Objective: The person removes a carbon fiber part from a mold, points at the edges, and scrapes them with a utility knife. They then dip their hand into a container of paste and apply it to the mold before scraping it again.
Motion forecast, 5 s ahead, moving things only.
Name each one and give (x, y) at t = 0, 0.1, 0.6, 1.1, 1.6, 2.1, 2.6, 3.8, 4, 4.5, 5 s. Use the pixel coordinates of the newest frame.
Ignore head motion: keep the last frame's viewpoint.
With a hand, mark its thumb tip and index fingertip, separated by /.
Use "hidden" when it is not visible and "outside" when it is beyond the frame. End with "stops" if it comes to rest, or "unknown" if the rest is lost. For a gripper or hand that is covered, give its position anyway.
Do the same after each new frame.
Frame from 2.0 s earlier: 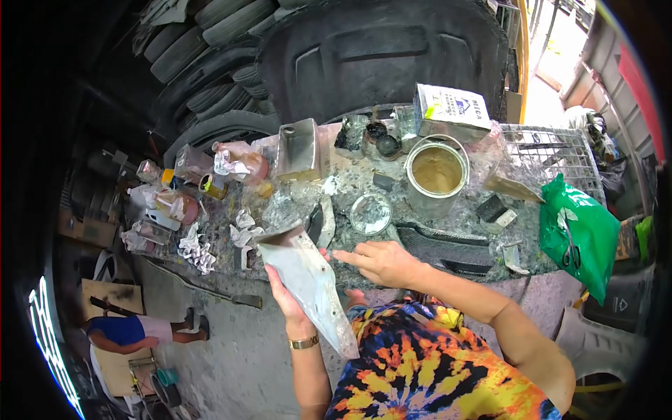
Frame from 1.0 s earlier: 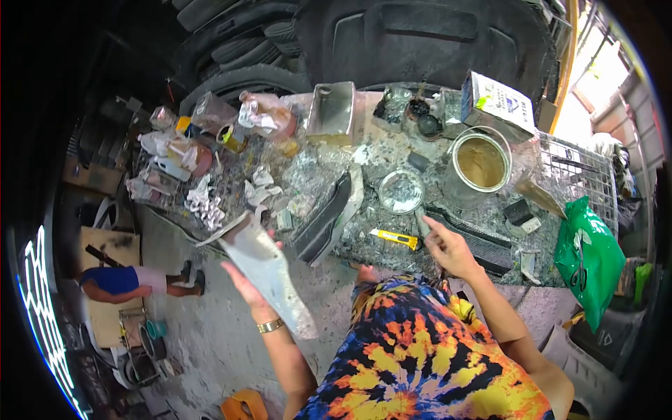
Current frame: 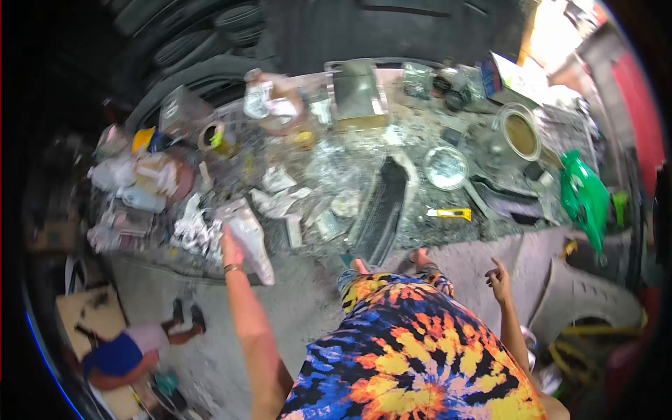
gray tapered mold piece: (551, 157) (551, 157) (551, 157) (551, 157) (547, 153) (557, 178) (464, 246) (474, 267) (484, 271) (473, 280) (474, 295)
left hand: (224, 222)/(233, 222) (226, 217)/(235, 216) (226, 218)/(227, 215) (316, 287)/(313, 282) (410, 328)/(399, 327) (449, 267)/(442, 261) (451, 336)/(434, 291) (479, 273)/(487, 245) (477, 275)/(482, 247) (459, 286)/(473, 253) (452, 313)/(472, 267)
right hand: (487, 273)/(488, 258) (483, 293)/(483, 281) (461, 315)/(463, 309) (545, 207)/(538, 216) (549, 149)/(542, 154) (560, 202)/(544, 217) (477, 289)/(464, 300) (493, 288)/(492, 290) (529, 231)/(518, 231) (499, 144)/(498, 142) (493, 148)/(496, 147)

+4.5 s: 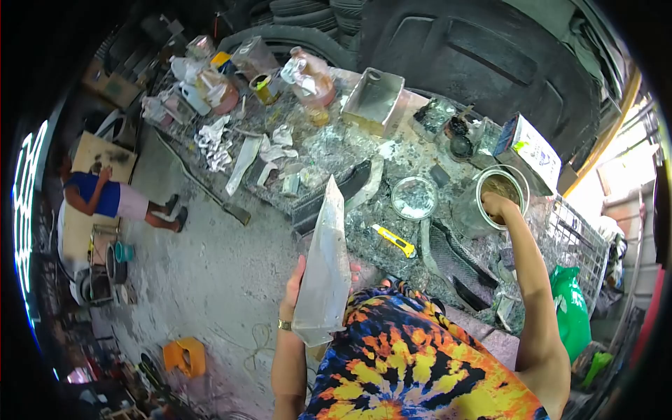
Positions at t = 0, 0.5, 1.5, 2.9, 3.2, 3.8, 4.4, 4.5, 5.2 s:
gray tapered mold piece: (324, 268) (313, 278) (309, 278) (286, 269) (290, 270) (290, 269) (290, 272) stops
left hand: (297, 251)/(343, 248) (276, 266)/(330, 254) (280, 266)/(324, 253) (274, 243)/(312, 260) (277, 243)/(316, 262) (275, 244)/(313, 258) stops
right hand: (481, 204)/(482, 203) (484, 214)/(488, 215) (485, 210)/(489, 210) (333, 275)/(304, 256) (329, 260)/(323, 249) (327, 279)/(303, 255) (332, 270)/(301, 249) (331, 264)/(300, 243) (334, 288)/(294, 279)

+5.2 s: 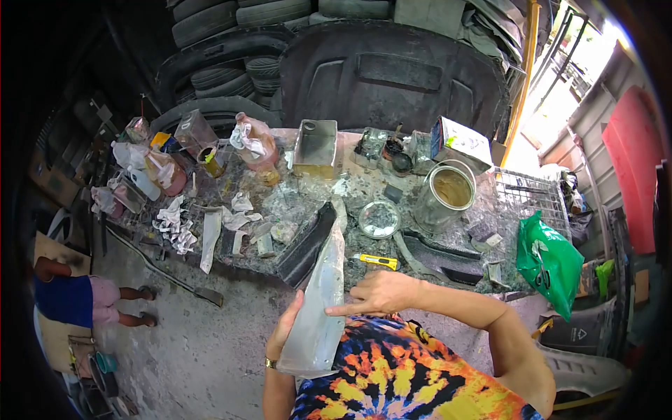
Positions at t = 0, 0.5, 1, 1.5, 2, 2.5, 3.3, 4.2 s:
left hand: (296, 288)/(331, 289) (299, 291)/(340, 293) (303, 289)/(341, 298) (297, 287)/(340, 293) (299, 280)/(340, 287) stops
right hand: (362, 301)/(328, 303) (367, 271)/(338, 260) (357, 279)/(343, 252) (364, 266)/(341, 242) (366, 279)/(336, 268) (364, 279)/(332, 263) (371, 259)/(347, 241) (370, 278)/(340, 272)

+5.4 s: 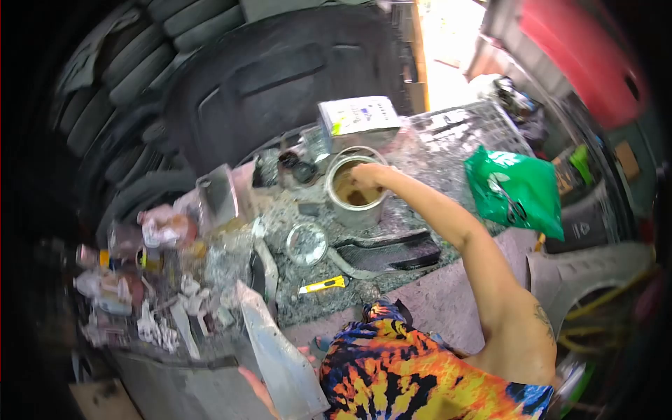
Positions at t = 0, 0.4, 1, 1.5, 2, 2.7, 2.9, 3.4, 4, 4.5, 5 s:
gray tapered mold piece: (281, 357) (271, 367) (263, 354) (232, 346) (224, 355) (225, 357) (225, 358) (228, 362) (228, 363) (229, 366) (239, 372)
left hand: (237, 369)/(281, 341) (242, 378)/(274, 342) (233, 358)/(262, 328) (203, 345)/(233, 321) (195, 352)/(227, 330) (193, 357)/(228, 333) (192, 361)/(229, 336) (195, 367)/(237, 342) (195, 364)/(231, 340) (196, 367)/(234, 345) (208, 365)/(245, 347)
right hand: (359, 181)/(357, 178) (373, 194)/(372, 195) (342, 203)/(329, 204) (290, 366)/(261, 363) (285, 367)/(247, 371) (298, 381)/(260, 390) (296, 382)/(258, 391) (299, 387)/(267, 401) (296, 374)/(263, 388) (287, 368)/(254, 382) (284, 357)/(248, 368)

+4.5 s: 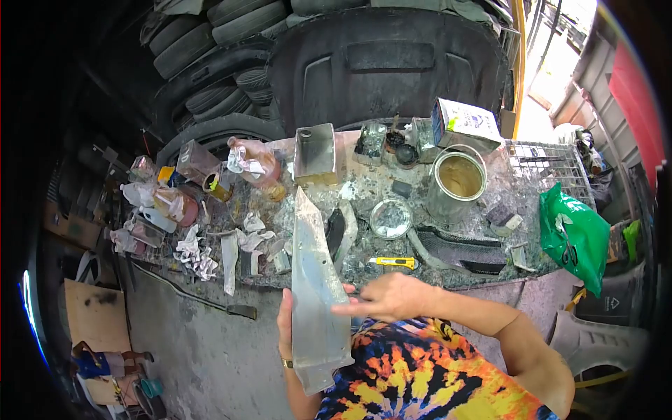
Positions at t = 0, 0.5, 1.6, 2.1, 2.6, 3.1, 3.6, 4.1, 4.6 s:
left hand: (280, 285)/(331, 274) (296, 287)/(341, 280) (288, 295)/(341, 284) (280, 303)/(337, 284) (281, 291)/(336, 277) (291, 294)/(343, 277) (293, 289)/(347, 279) (291, 293)/(346, 282) (274, 312)/(340, 290)
right hand: (369, 314)/(336, 318) (371, 302)/(337, 301) (378, 336)/(342, 342) (376, 351)/(339, 358) (379, 343)/(342, 350) (378, 347)/(340, 351) (376, 346)/(340, 351) (384, 329)/(348, 331) (378, 353)/(344, 357)

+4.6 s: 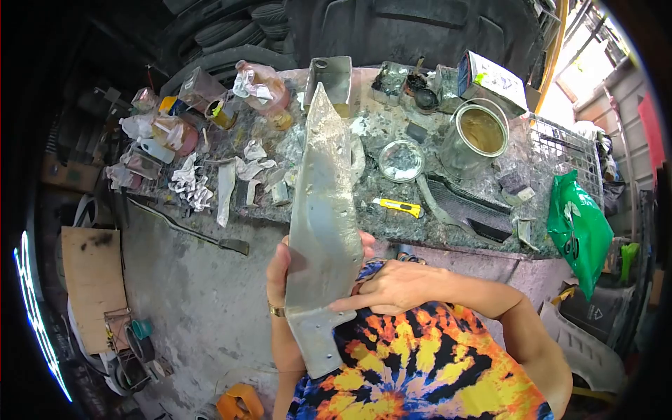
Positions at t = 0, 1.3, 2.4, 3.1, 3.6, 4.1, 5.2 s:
gray tapered mold piece: (323, 229) (315, 231) (333, 238) (335, 237) (379, 230) (376, 226) (348, 235)
left hand: (262, 237)/(345, 219) (301, 269)/(314, 222) (318, 266)/(337, 224) (321, 264)/(339, 221) (369, 248)/(369, 204) (367, 242)/(377, 217) (326, 269)/(349, 222)
right hand: (376, 302)/(338, 302) (355, 292)/(317, 295) (348, 302)/(322, 298) (486, 163)/(470, 149) (474, 145)/(470, 143) (483, 154)/(476, 154) (380, 274)/(360, 275)

